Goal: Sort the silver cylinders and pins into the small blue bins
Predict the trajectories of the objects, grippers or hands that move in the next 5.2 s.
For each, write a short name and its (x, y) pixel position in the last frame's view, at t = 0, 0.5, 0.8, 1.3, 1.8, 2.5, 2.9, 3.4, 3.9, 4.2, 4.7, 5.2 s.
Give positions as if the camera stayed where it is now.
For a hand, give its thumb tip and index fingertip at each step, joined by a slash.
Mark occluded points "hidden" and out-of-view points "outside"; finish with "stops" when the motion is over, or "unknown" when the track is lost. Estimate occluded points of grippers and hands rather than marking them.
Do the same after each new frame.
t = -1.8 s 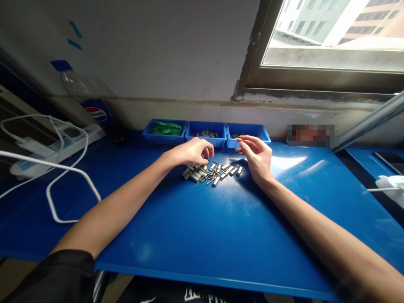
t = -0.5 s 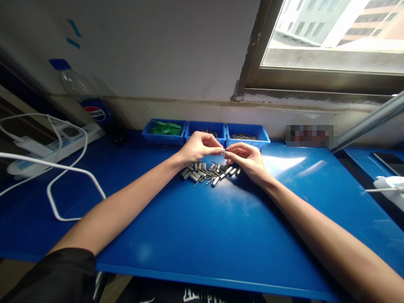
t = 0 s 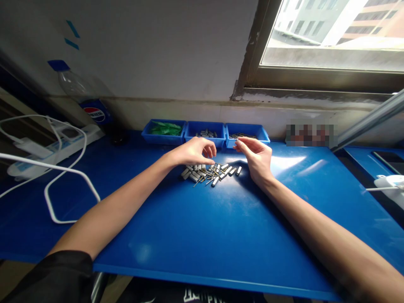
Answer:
thin metal pin: hidden hidden hidden hidden hidden (219, 155) (225, 150) (239, 132) hidden hidden hidden hidden
thin metal pin: hidden hidden hidden hidden hidden hidden hidden hidden hidden (220, 153) (225, 149) (240, 140)
left hand: (216, 164)/(216, 158) (211, 162)/(215, 164) (220, 168)/(223, 167) (213, 161)/(217, 163) (213, 163)/(216, 164) (220, 152)/(225, 150) (229, 151)/(222, 149) (215, 167)/(217, 163) (211, 163)/(218, 157) (221, 153)/(223, 149) (227, 152)/(223, 147) (228, 174)/(243, 173)
right hand: (237, 142)/(238, 140) (237, 142)/(237, 139) (237, 144)/(236, 142) (237, 144)/(234, 142) (236, 145)/(233, 144) (234, 146)/(232, 145) (227, 153)/(227, 149) (238, 143)/(240, 133) (237, 144)/(237, 138) (235, 146)/(234, 142) (229, 151)/(229, 148) (244, 141)/(244, 136)

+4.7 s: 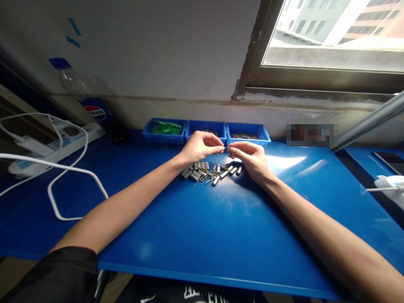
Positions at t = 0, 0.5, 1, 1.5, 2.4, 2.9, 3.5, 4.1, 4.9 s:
silver cylinder: (239, 171) (239, 171) (239, 171) (239, 171) (239, 171) (230, 165) (230, 148) (210, 133) hidden
silver cylinder: hidden hidden (225, 168) (225, 168) (225, 168) (225, 168) (225, 168) (225, 168) (225, 153)
thin metal pin: (226, 149) (241, 140) hidden hidden hidden hidden hidden hidden hidden
silver cylinder: hidden hidden hidden (223, 153) (213, 135) hidden hidden hidden hidden
left hand: (227, 151)/(224, 147) (229, 174)/(243, 173) (220, 165)/(225, 162) (224, 155)/(224, 152) (213, 138)/(214, 138) (220, 153)/(223, 152) (233, 153)/(229, 149) (211, 135)/(212, 133) (220, 151)/(223, 150)
right hand: (229, 151)/(229, 148) (245, 141)/(245, 136) (242, 142)/(241, 140) (232, 147)/(232, 145) (240, 178)/(234, 165) (230, 168)/(230, 167) (230, 145)/(233, 148) (224, 164)/(227, 160) (226, 152)/(230, 149)

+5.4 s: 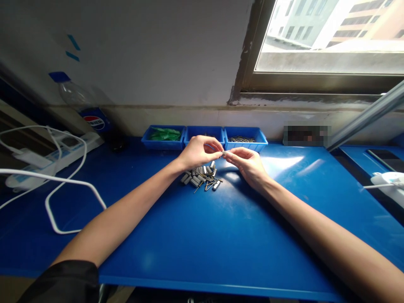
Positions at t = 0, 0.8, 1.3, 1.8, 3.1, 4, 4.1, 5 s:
left hand: (226, 156)/(225, 153) (214, 164)/(219, 161) (210, 164)/(220, 161) (222, 158)/(222, 155) (195, 160)/(201, 164) (219, 160)/(223, 153) (218, 158)/(220, 150) (208, 162)/(215, 166)
right hand: (227, 155)/(228, 155) (223, 158)/(222, 155) (224, 157)/(222, 155) (222, 161)/(221, 156) (224, 156)/(222, 155) (223, 160)/(221, 158) (225, 156)/(224, 155) (237, 148)/(235, 146)

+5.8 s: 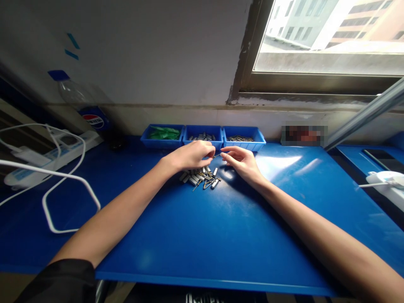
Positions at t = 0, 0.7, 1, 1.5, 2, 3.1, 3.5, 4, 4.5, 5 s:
thin metal pin: (218, 155) (232, 140) hidden hidden hidden hidden hidden hidden hidden hidden
silver cylinder: hidden hidden hidden (222, 159) (205, 135) hidden hidden hidden hidden hidden
silver cylinder: hidden hidden hidden hidden hidden (219, 158) (220, 170) (230, 164) (217, 143) hidden
left hand: (209, 160)/(210, 161) (219, 171)/(219, 167) (212, 167)/(218, 168) (220, 161)/(224, 159) (208, 137)/(207, 133) (215, 158)/(222, 157) (214, 160)/(219, 161) (224, 172)/(231, 175) (212, 144)/(219, 144) (204, 169)/(214, 172)
right hand: (221, 156)/(221, 152) (232, 148)/(234, 139) (230, 148)/(231, 144) (225, 155)/(225, 155) (226, 154)/(225, 153) (226, 155)/(225, 154) (226, 157)/(224, 154) (235, 151)/(233, 149) stops

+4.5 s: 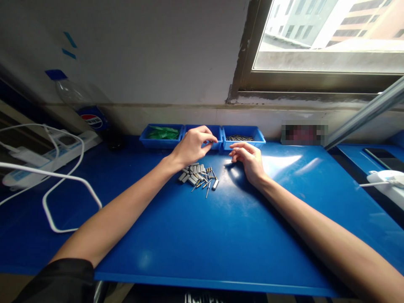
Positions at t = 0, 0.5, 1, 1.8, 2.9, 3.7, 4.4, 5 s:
left hand: (212, 144)/(218, 144) (203, 169)/(213, 172) (206, 168)/(209, 172) (215, 156)/(214, 157) (209, 158)/(216, 157) (215, 155)/(216, 154) (215, 162)/(213, 164) (219, 155)/(218, 153)
right hand: (234, 150)/(231, 148) (233, 150)/(230, 149) (232, 150)/(230, 150) (223, 156)/(223, 153) (231, 151)/(229, 147) (223, 157)/(222, 155) (235, 149)/(232, 142) (225, 155)/(223, 150)

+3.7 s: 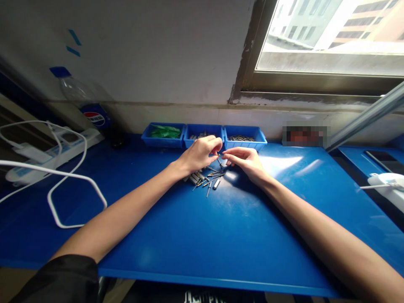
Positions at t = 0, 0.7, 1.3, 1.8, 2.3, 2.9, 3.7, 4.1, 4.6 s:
left hand: (217, 155)/(218, 154) (216, 161)/(215, 163) (221, 155)/(220, 153) (209, 170)/(215, 170) (212, 160)/(220, 160) (216, 155)/(223, 154) (218, 169)/(216, 161) (211, 169)/(216, 171) (212, 155)/(218, 155)
right hand: (225, 156)/(223, 154) (237, 149)/(234, 142) (227, 155)/(225, 150) (237, 149)/(235, 137) (236, 150)/(234, 141) (236, 148)/(233, 144) (232, 149)/(231, 145) (237, 148)/(236, 139) (230, 152)/(228, 146)

